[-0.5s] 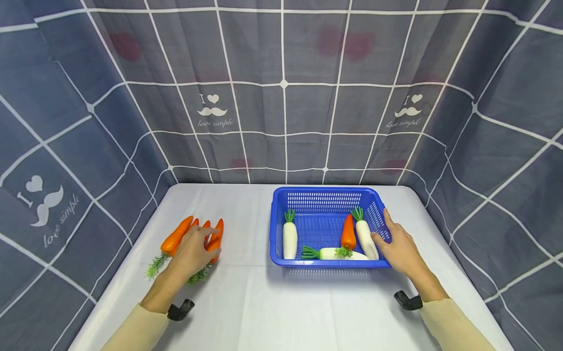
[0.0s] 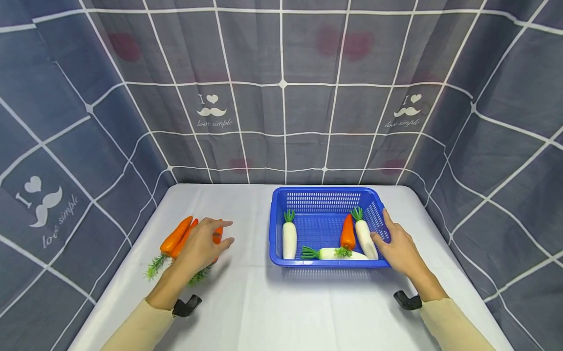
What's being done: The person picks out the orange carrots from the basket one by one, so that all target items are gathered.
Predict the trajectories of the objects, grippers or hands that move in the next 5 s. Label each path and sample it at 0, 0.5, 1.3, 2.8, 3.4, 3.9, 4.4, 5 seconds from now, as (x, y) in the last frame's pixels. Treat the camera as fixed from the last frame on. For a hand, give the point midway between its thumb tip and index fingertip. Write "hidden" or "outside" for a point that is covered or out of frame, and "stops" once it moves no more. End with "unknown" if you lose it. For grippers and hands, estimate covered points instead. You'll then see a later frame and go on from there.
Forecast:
orange carrot with green leaves: (347, 234) (347, 234) (347, 234) (347, 234) (348, 232) (342, 229) (332, 218) (308, 212)
left hand: (229, 234) (254, 225) (314, 215) (355, 229) (355, 238) (348, 234) (338, 223) (312, 220)

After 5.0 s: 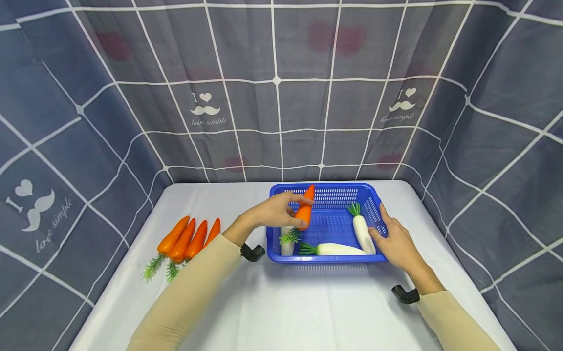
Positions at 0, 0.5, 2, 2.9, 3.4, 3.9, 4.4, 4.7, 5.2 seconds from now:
orange carrot with green leaves: (304, 210) (281, 215) (235, 233) (228, 237) (246, 236) (242, 238) (233, 239) (227, 241) (223, 242)
left hand: (309, 218) (285, 223) (238, 241) (231, 246) (231, 242) (246, 248) (237, 251) (231, 253) (225, 251)

